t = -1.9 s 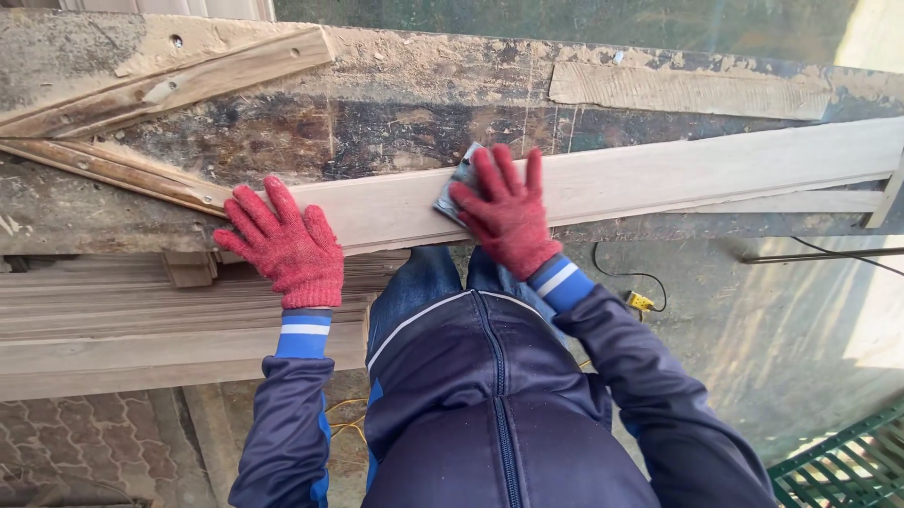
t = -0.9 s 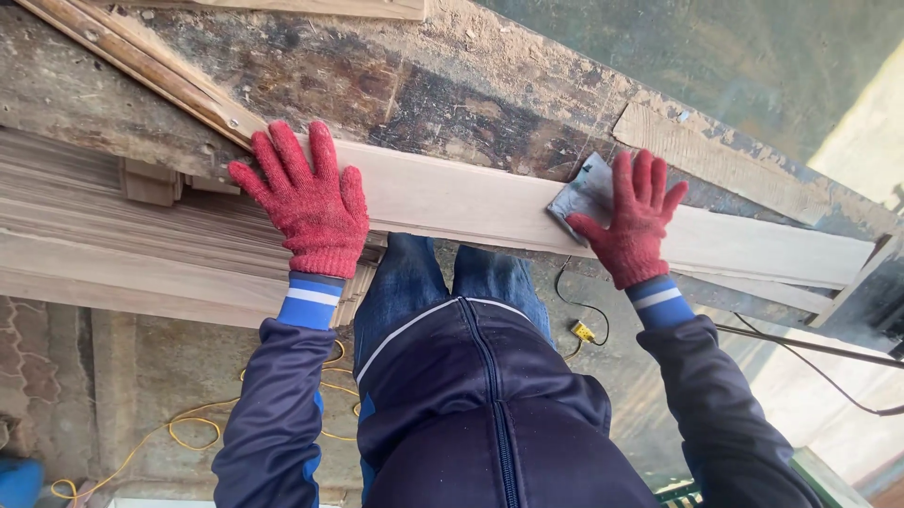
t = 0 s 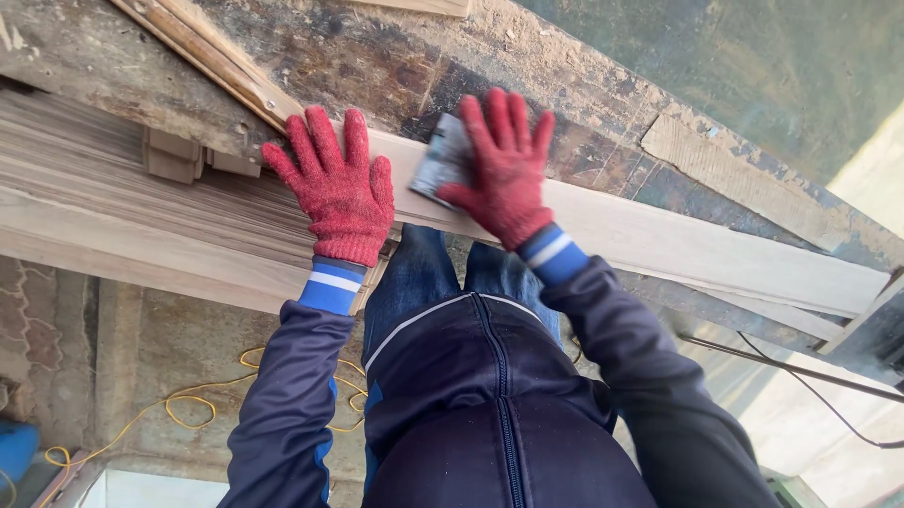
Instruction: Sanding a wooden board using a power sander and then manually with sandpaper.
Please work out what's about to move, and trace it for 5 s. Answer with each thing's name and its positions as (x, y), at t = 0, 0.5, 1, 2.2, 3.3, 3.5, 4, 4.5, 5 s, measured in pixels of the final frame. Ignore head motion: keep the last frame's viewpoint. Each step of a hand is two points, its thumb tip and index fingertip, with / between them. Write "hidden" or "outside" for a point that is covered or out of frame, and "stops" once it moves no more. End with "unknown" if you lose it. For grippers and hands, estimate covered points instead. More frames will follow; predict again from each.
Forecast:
folded grey-blue sandpaper: (449, 162) (542, 180) (640, 213) (587, 187) (499, 176) (459, 161) (586, 217) (570, 202) (609, 225)
left hand: (387, 160)/(354, 111) (387, 160)/(355, 116) (394, 159)/(360, 109) (386, 161)/(357, 113) (384, 160)/(352, 112) (380, 159)/(348, 111) (384, 152)/(351, 109) (430, 178)/(397, 142) (573, 250)/(563, 232)
right hand: (441, 194)/(469, 102) (514, 209)/(569, 122) (607, 228)/(685, 177) (561, 213)/(620, 166) (501, 234)/(508, 183) (471, 206)/(461, 184) (576, 253)/(575, 243) (625, 201)/(618, 213) (637, 269)/(636, 243)

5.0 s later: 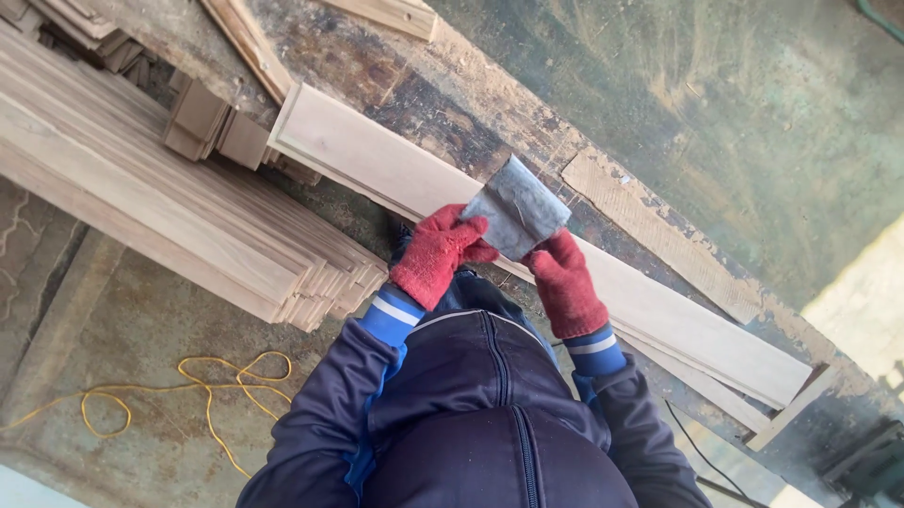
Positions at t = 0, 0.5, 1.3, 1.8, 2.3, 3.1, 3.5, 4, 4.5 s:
folded grey-blue sandpaper: (516, 207) (526, 224) (452, 172) (497, 204) (466, 194) (380, 157) (539, 227) (536, 215) (522, 226)
left hand: (481, 223)/(479, 212) (331, 96)/(311, 61) (365, 120)/(373, 79) (350, 99)/(352, 44) (338, 80)/(325, 25) (335, 81)/(334, 32) (336, 87)/(335, 34) stops
right hand: (536, 253)/(539, 231) (507, 250)/(516, 231) (433, 188)/(437, 173) (457, 209)/(466, 216) (425, 205)/(437, 190) (363, 175)/(368, 157) (502, 225)/(509, 219) (497, 215)/(510, 207) (478, 230)/(495, 220)

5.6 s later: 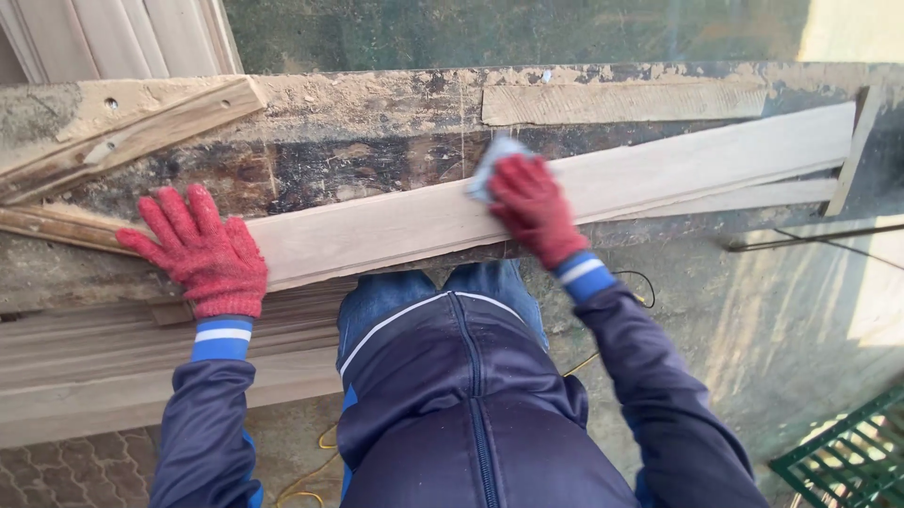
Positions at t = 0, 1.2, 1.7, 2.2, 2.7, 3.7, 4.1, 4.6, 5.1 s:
folded grey-blue sandpaper: (503, 169) (472, 207) (191, 251) (318, 215) (523, 165) (296, 218) (390, 227) (295, 224) (343, 221)
left hand: (239, 218)/(200, 184) (238, 278)/(208, 277) (227, 287)/(204, 284) (242, 278)/(215, 276) (237, 275)/(213, 272) (235, 273)/(212, 270) (239, 268)/(219, 268) (230, 271)/(207, 268) (230, 270)/(208, 268)
right hand: (489, 207)/(487, 177) (483, 258)/(460, 227) (224, 321)/(185, 267) (314, 271)/(303, 227) (511, 218)/(505, 182) (306, 274)/(285, 236) (386, 275)/(367, 241) (317, 263)/(291, 239) (352, 260)/(333, 233)

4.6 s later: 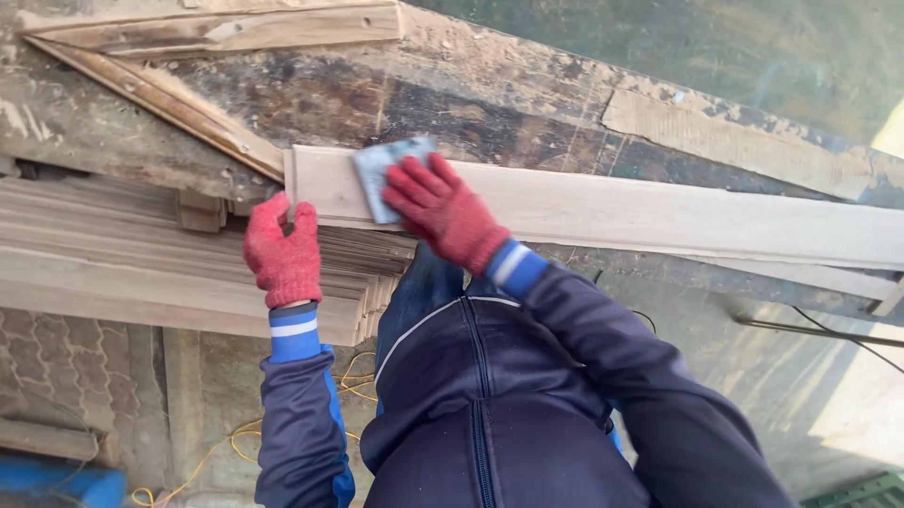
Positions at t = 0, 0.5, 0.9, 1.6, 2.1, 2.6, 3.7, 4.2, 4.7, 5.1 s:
folded grey-blue sandpaper: (395, 178) (440, 188) (653, 215) (485, 213) (536, 222) (406, 217) (684, 225) (781, 234) (535, 201) (660, 213)
left hand: (307, 204)/(286, 195) (306, 203)/(285, 195) (325, 213)/(282, 205) (376, 233)/(333, 211) (367, 255)/(334, 212) (364, 253)/(338, 212) (348, 271)/(329, 197) (504, 159)/(479, 131) (497, 161)/(479, 127) (495, 171)/(482, 133)
right hand: (403, 223)/(388, 191) (434, 230)/(428, 198) (638, 251)/(631, 220) (494, 245)/(473, 227) (528, 256)/(517, 239) (392, 245)/(394, 241) (665, 252)/(665, 239) (750, 259)/(758, 246) (520, 233)/(513, 205) (636, 242)/(638, 214)

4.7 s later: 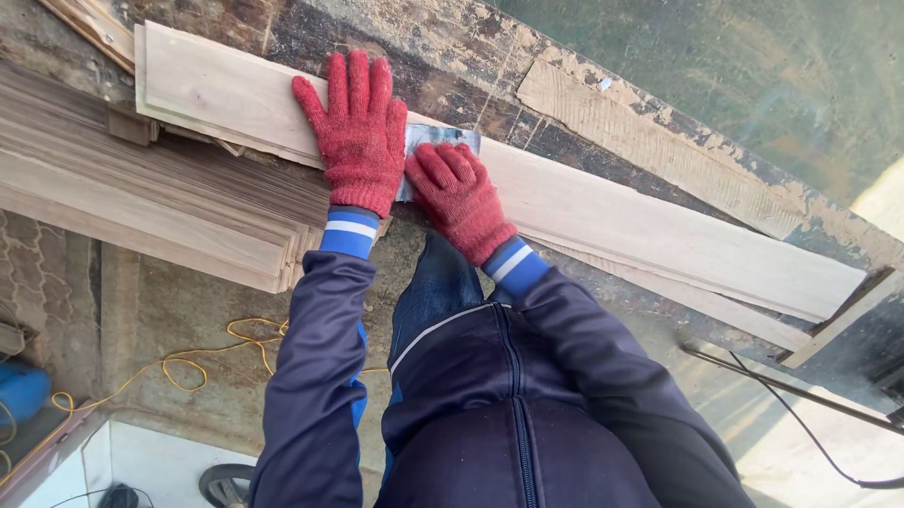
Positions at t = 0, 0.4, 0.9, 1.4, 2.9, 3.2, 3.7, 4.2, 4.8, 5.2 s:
folded grey-blue sandpaper: (439, 159) (563, 199) (525, 166) (574, 183) (529, 200) (348, 137) (298, 131) (270, 138) (301, 131) (326, 119)
long pale wooden board: (508, 185) (508, 185) (508, 185) (508, 185) (508, 185) (508, 185) (457, 155) (442, 147) (428, 146) (410, 149)
left hand: (403, 105)/(385, 59) (396, 114)/(384, 65) (394, 113)/(384, 70) (396, 115)/(386, 74) (295, 116)/(245, 68) (262, 113)/(207, 71) (154, 98)/(106, 81) (146, 85)/(131, 84) (135, 83)/(133, 85) (135, 94)/(127, 89)
right hand: (421, 193)/(412, 158) (533, 225)/(542, 196) (497, 195)/(506, 160) (549, 209)/(563, 177) (509, 224)/(504, 196) (350, 171)/(325, 144) (305, 166)/(267, 134) (262, 167)/(244, 140) (299, 159)/(292, 135) (336, 151)/(302, 124)

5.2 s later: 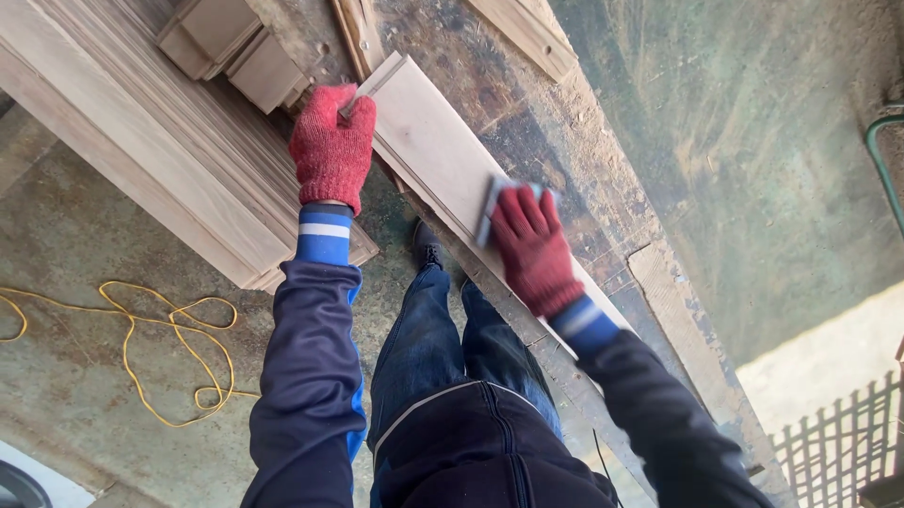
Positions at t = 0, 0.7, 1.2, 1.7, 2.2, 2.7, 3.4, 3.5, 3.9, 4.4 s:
folded grey-blue sandpaper: (514, 212) (493, 174) (483, 164) (491, 198) (585, 282) (576, 248) (538, 194) (545, 219) (527, 197) (668, 368)
long pale wooden board: (530, 251) (532, 242) (531, 243) (527, 242) (545, 255) (581, 267) stops
left hand: (366, 103)/(353, 91) (364, 99)/(352, 87) (366, 98)/(351, 86) (365, 98)/(350, 85) (370, 96)/(349, 72) (518, 133)/(491, 82) (514, 129)/(485, 77) (512, 130)/(485, 77) (504, 126)/(486, 78) (508, 134)/(496, 91)
right hand: (502, 237)/(493, 205) (481, 207)/(469, 170) (474, 198)/(457, 164) (468, 230)/(458, 197) (564, 309)/(558, 283) (554, 280)/(550, 250) (515, 237)/(509, 200) (525, 259)/(519, 228) (480, 241)/(492, 213) (632, 371)/(635, 353)

